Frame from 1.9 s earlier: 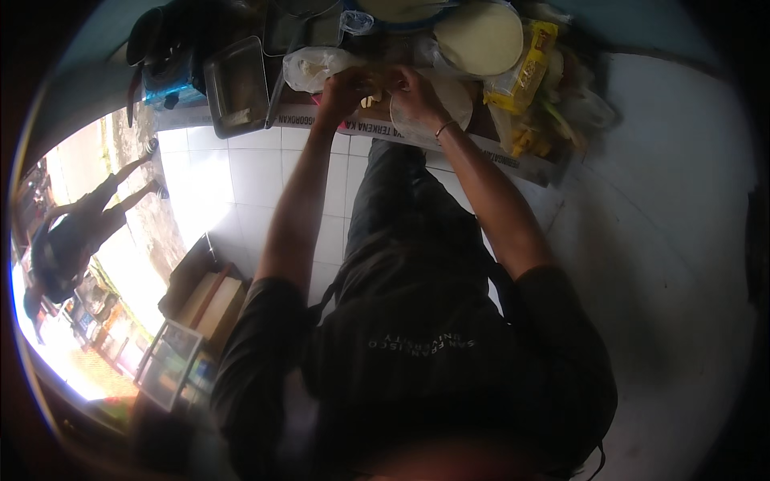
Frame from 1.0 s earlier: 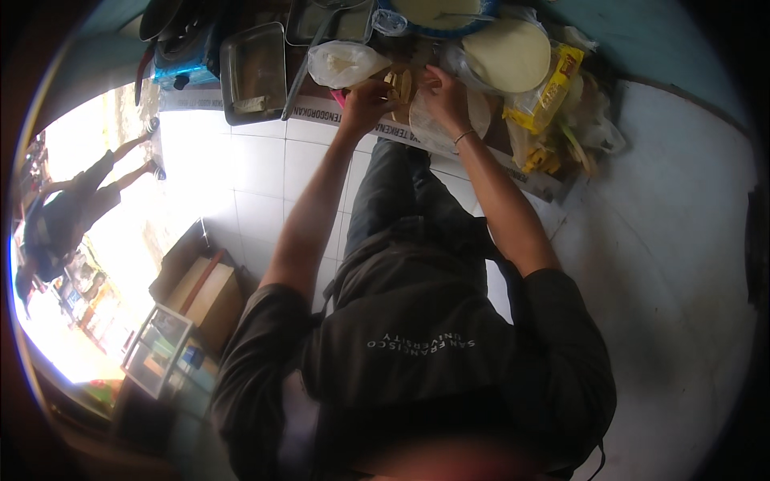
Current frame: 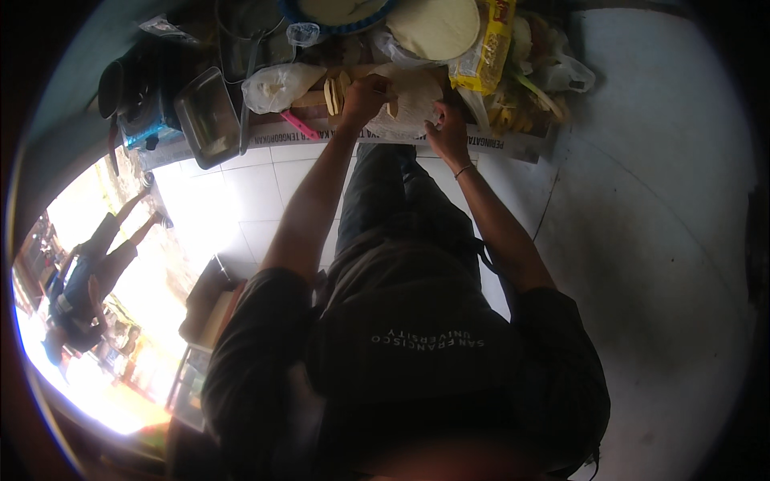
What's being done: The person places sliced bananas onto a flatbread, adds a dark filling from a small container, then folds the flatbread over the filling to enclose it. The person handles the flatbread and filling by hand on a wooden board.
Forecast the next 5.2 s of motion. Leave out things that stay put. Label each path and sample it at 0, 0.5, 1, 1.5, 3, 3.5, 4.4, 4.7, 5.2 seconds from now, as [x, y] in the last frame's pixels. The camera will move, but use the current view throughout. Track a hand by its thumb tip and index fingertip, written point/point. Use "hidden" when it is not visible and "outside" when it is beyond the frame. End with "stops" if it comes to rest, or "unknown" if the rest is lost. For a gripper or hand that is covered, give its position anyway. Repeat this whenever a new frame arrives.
banana slice: [392, 103] [379, 107] [376, 106] [378, 106] [377, 104] [382, 100] stops
left hand: [394, 97]/[390, 80] [380, 99]/[373, 83] [378, 99]/[372, 85] [375, 100]/[375, 96] [371, 81]/[373, 76] [372, 111]/[370, 96] [381, 119]/[376, 94] [383, 120]/[378, 86] [393, 118]/[385, 79]
right hand: [425, 122]/[433, 103] [425, 116]/[438, 96] [423, 109]/[438, 87] [423, 110]/[437, 88] [431, 84]/[438, 84] [423, 101]/[435, 75] [422, 116]/[428, 88] stops

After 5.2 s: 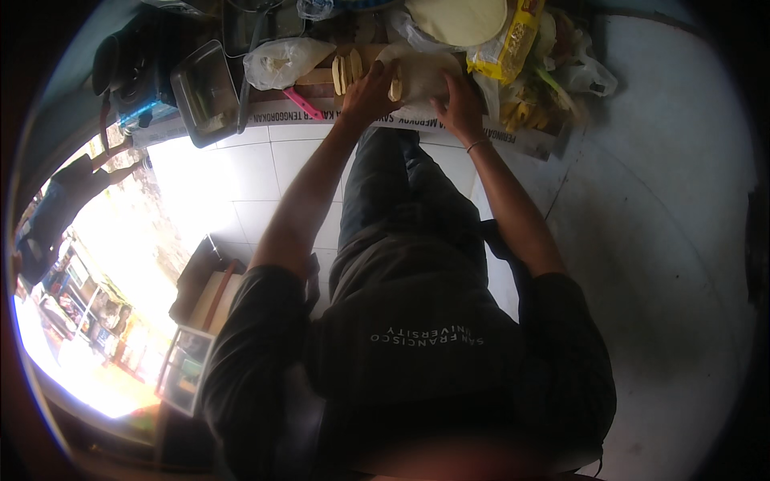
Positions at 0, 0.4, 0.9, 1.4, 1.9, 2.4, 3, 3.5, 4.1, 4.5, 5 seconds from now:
banana slice: [396, 84] [394, 85] [392, 85] [393, 83] [395, 86] [394, 78] [380, 93] stops
small clear plastic bag of dark filling: [315, 8] [315, 8] [315, 8] [315, 8] [315, 8] [315, 8] [322, 14] [326, 35] [339, 94] [373, 101] [393, 88]
left hand: [402, 102]/[397, 61] [399, 99]/[396, 63] [399, 103]/[394, 61] [390, 100]/[387, 61] [398, 104]/[394, 65] [398, 96]/[391, 91] [355, 120]/[349, 107] [283, 88]/[293, 69] [342, 99]/[349, 98] [377, 97]/[378, 88] [389, 84]/[389, 74]
right hand: [432, 98]/[442, 71] [432, 97]/[442, 69] [432, 98]/[442, 71] [432, 97]/[441, 70] [433, 95]/[444, 68] [432, 95]/[440, 72] [327, 35]/[328, 18] [341, 36]/[338, 42] [348, 115]/[372, 127] [398, 89]/[399, 76] [427, 68]/[410, 71]

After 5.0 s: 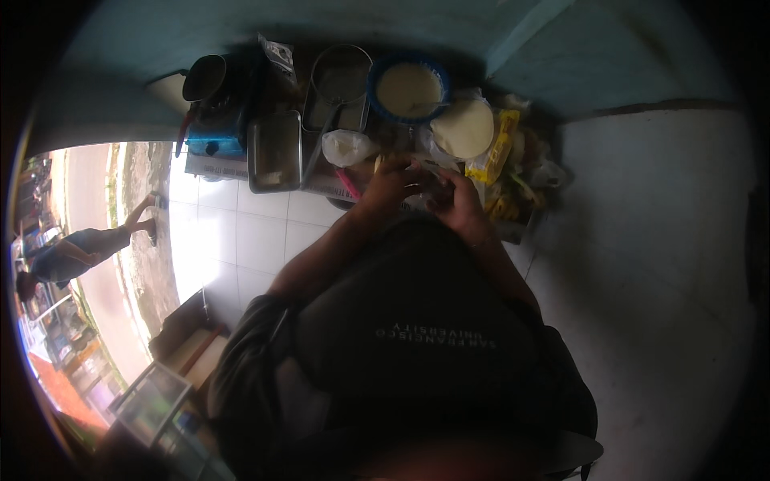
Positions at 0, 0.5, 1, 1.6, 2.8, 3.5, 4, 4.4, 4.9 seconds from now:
small clear plastic bag of dark filling: [426, 178] [426, 167] [431, 160] [427, 155] [412, 154] [405, 174] stops
left hand: [422, 176]/[422, 170] [421, 165]/[420, 151] [414, 171]/[429, 159] [385, 141]/[393, 121] [395, 140]/[417, 141] [398, 158]/[414, 161] [400, 158]/[408, 159] [401, 157]/[411, 157] [403, 158]/[416, 159]
right hand: [443, 170]/[432, 171] [447, 156]/[438, 160] [444, 151]/[447, 144] [443, 155]/[427, 138] [422, 155]/[421, 149] [417, 177]/[419, 175] [411, 178]/[410, 173] stops

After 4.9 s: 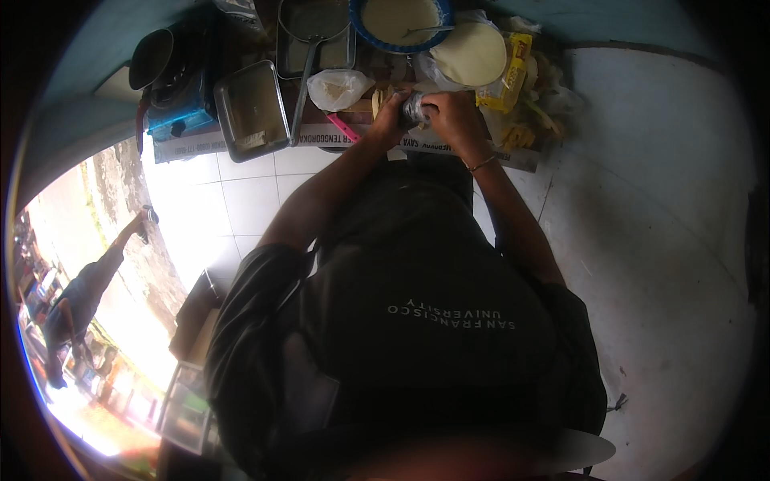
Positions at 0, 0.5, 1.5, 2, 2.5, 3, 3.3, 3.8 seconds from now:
small clear plastic bag of dark filling: [413, 109] [417, 107] [382, 115] stops
left hand: [404, 91]/[418, 90] [403, 91]/[415, 89] [376, 118]/[374, 98] [376, 117]/[374, 99] [359, 102]/[374, 99] [367, 110]/[373, 102] [366, 107]/[374, 102] [363, 101]/[377, 101]
right hand: [424, 108]/[421, 103] [432, 104]/[434, 96] [417, 106]/[418, 105] [416, 106]/[418, 103] [416, 110]/[419, 104] [420, 102]/[419, 103] [422, 107]/[420, 106] [421, 117]/[417, 118]

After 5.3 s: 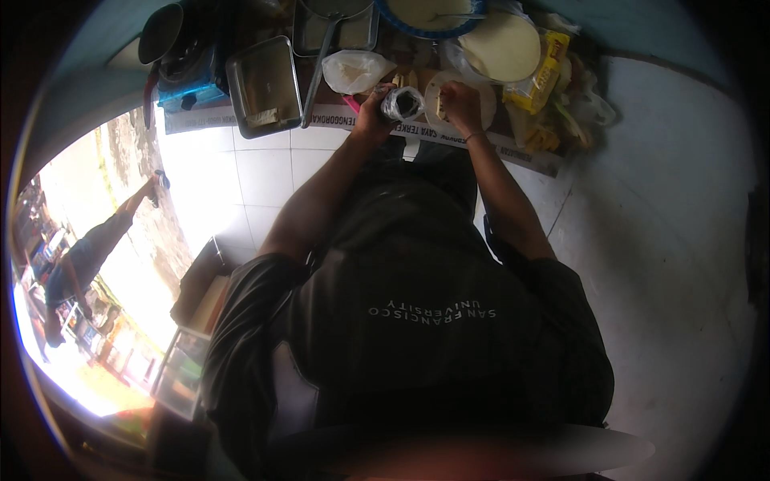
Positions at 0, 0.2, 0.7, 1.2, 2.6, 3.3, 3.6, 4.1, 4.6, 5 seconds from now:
small clear plastic bag of dark filling: [404, 103] [402, 106] [396, 109] [396, 108] [402, 104] [359, 89] [340, 90] [338, 110] [347, 100] [365, 110]
left hand: [377, 86]/[394, 86] [375, 88]/[390, 87] [369, 94]/[383, 91] [372, 96]/[385, 92] [377, 90]/[392, 87] [338, 88]/[351, 85] [247, 93]/[251, 103] [194, 104]/[196, 108] [194, 109]/[201, 109] [334, 119]/[355, 110]
right hand: [441, 92]/[440, 88] [436, 89]/[437, 87] [434, 85]/[434, 87] [434, 87]/[433, 88] [441, 108]/[442, 96] [337, 111]/[341, 78] [325, 111]/[318, 83] [326, 131]/[317, 103] [333, 123]/[327, 91] [341, 131]/[346, 98]

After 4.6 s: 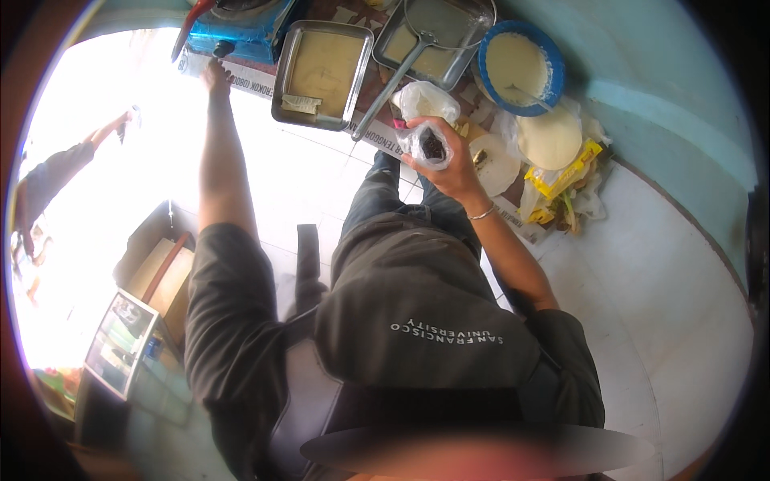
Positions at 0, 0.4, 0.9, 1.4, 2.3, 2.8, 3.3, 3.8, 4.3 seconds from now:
small clear plastic bag of dark filling: [428, 146] [452, 171] [481, 174] [498, 188] [500, 188] [497, 183] [509, 163] [505, 159] [488, 143]
left hand: [214, 57]/[220, 60] [398, 151]/[413, 145] [467, 141]/[490, 146] [503, 153]/[509, 171] [491, 151]/[504, 168] [490, 145]/[502, 160] [513, 158]/[519, 153] [509, 146]/[511, 144] [483, 132]/[487, 130]
right hand: [404, 159]/[412, 127] [422, 179]/[440, 151] [454, 201]/[510, 159] [544, 213]/[554, 200] [512, 211]/[514, 205] [509, 205]/[509, 198] [518, 175]/[517, 160] [524, 167]/[523, 158] [529, 170]/[534, 164]

